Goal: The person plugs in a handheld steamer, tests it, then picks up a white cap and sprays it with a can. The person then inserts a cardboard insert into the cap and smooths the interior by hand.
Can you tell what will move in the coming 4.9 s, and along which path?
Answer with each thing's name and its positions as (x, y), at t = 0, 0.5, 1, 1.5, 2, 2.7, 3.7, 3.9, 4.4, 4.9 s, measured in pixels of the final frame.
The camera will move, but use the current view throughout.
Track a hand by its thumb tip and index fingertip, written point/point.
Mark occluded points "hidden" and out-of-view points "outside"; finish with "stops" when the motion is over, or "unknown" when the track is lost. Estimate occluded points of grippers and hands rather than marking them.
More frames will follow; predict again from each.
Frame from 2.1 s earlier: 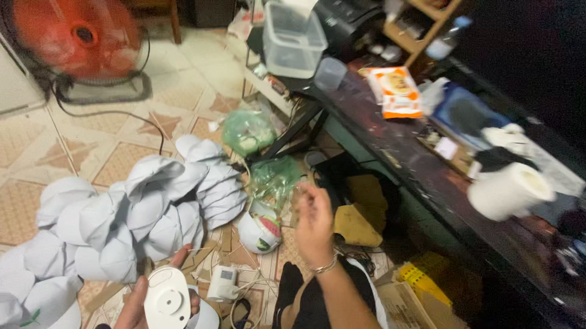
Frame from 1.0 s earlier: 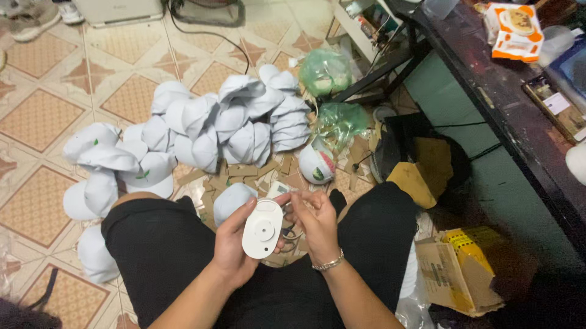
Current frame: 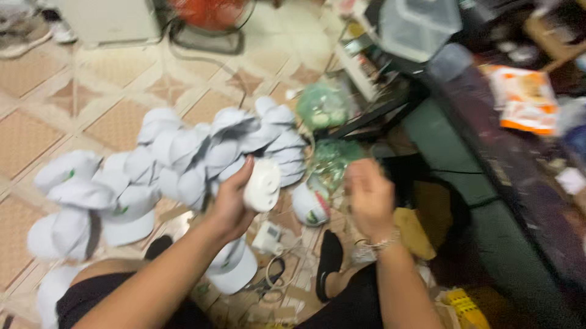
white oval steamer water tank: (262, 185) (252, 178) (258, 182) (257, 181) (257, 180) (254, 176) (254, 172) stops
thin toothpick-like stick: hidden (304, 177) (301, 181) (298, 185) (294, 189) (269, 182) hidden hidden hidden hidden
left hand: (248, 160)/(272, 170) (238, 159)/(260, 158) (244, 161)/(267, 159) (242, 159)/(268, 156) (246, 159)/(269, 154) (248, 159)/(262, 151) (260, 163)/(262, 149) stops
right hand: (354, 168)/(348, 170) (293, 176)/(290, 167) (288, 175)/(284, 170) (287, 178)/(283, 166) (280, 190)/(285, 175) (276, 183)/(276, 177) stops

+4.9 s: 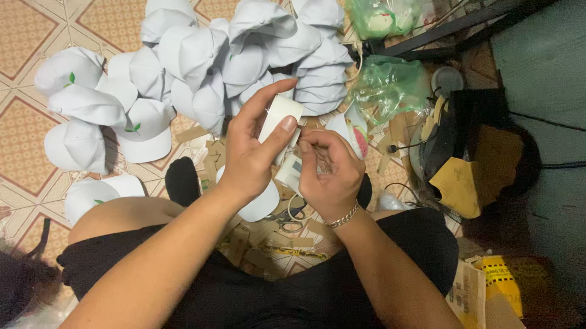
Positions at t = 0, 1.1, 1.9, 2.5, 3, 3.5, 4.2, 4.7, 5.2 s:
left hand: (293, 121)/(292, 84) (289, 122)/(291, 83) (292, 120)/(290, 85) (293, 119)/(293, 90) (274, 107)/(289, 87) (282, 110)/(288, 90) (289, 116)/(294, 97) (276, 105)/(297, 93) (278, 107)/(299, 98)

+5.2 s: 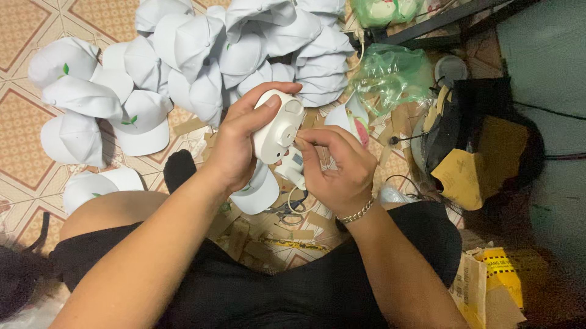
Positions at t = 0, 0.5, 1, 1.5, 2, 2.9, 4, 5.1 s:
white oval steamer water tank: (278, 126) (280, 128) (279, 132) (280, 128) (282, 137) stops
thin toothpick-like stick: (294, 139) (294, 141) (294, 143) (295, 146) (296, 149) (296, 156) (298, 149) (293, 145)
left hand: (275, 99)/(297, 88) (283, 107)/(296, 91) (272, 101)/(303, 94) (283, 104)/(298, 95) (282, 107)/(306, 106) (280, 111)/(315, 107) (282, 109)/(305, 107) (278, 107)/(306, 107)
right hand: (304, 139)/(306, 135) (304, 139)/(306, 136) (303, 142)/(306, 138) (304, 139)/(308, 137) (304, 145)/(306, 142) (305, 159)/(312, 152) (307, 152)/(310, 144) (298, 143)/(303, 133)

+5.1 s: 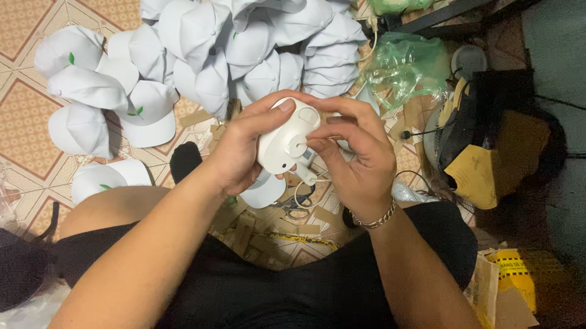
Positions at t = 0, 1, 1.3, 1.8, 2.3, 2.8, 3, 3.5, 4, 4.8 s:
right hand: (309, 141)/(314, 130) (314, 145)/(320, 143) (312, 144)/(316, 138) (313, 143)/(315, 137) (318, 148)/(326, 143) (311, 147)/(319, 140) (309, 147)/(315, 141) (311, 146)/(318, 140) (311, 144)/(317, 139) (316, 144)/(321, 139)

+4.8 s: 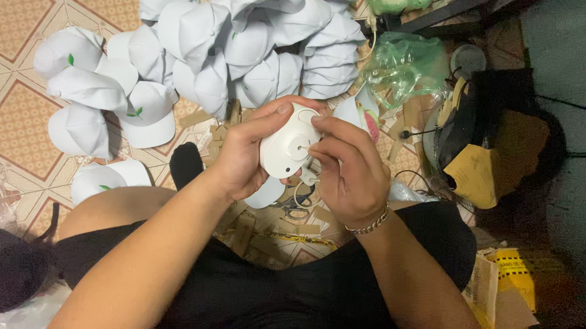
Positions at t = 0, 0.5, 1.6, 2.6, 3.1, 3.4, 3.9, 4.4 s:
white oval steamer water tank: (290, 141) (289, 140) (277, 114) (279, 110) (271, 103) (269, 96) (273, 98) (274, 103)
left hand: (284, 103)/(320, 108) (285, 102)/(318, 108) (291, 105)/(293, 78) (307, 128)/(301, 69) (301, 120)/(294, 60) (294, 107)/(286, 55) (295, 111)/(289, 60) (299, 120)/(292, 63)
right hand: (315, 144)/(320, 139) (313, 143)/(318, 138) (312, 126)/(311, 121) (296, 131)/(293, 117) (294, 131)/(290, 123) (289, 133)/(286, 125) (290, 131)/(286, 128) (292, 130)/(289, 131)

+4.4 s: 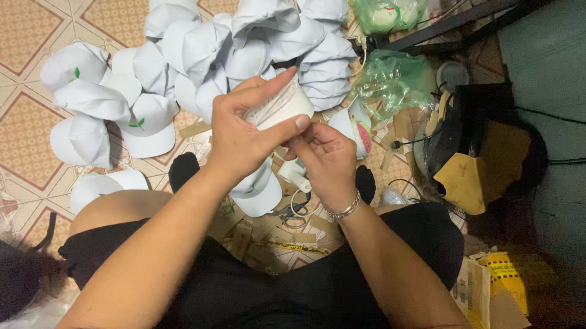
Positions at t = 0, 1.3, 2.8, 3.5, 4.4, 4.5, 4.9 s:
white oval steamer water tank: (279, 108) (275, 121) (261, 117) (250, 104) (275, 127) (274, 132) (271, 124)
white handheld steamer body: (293, 173) (293, 173) (289, 176) (320, 107) (339, 96) (344, 101) (332, 104)
left hand: (302, 122)/(295, 73) (252, 89)/(289, 92) (233, 90)/(270, 74) (232, 80)/(247, 82) (281, 90)/(305, 113) (283, 97)/(307, 121) (268, 86)/(284, 104)
right hand: (293, 134)/(290, 136) (279, 163)/(283, 153) (283, 184)/(295, 174) (314, 145)/(319, 145) (324, 135)/(342, 114) (326, 138)/(341, 119) (307, 143)/(324, 129)

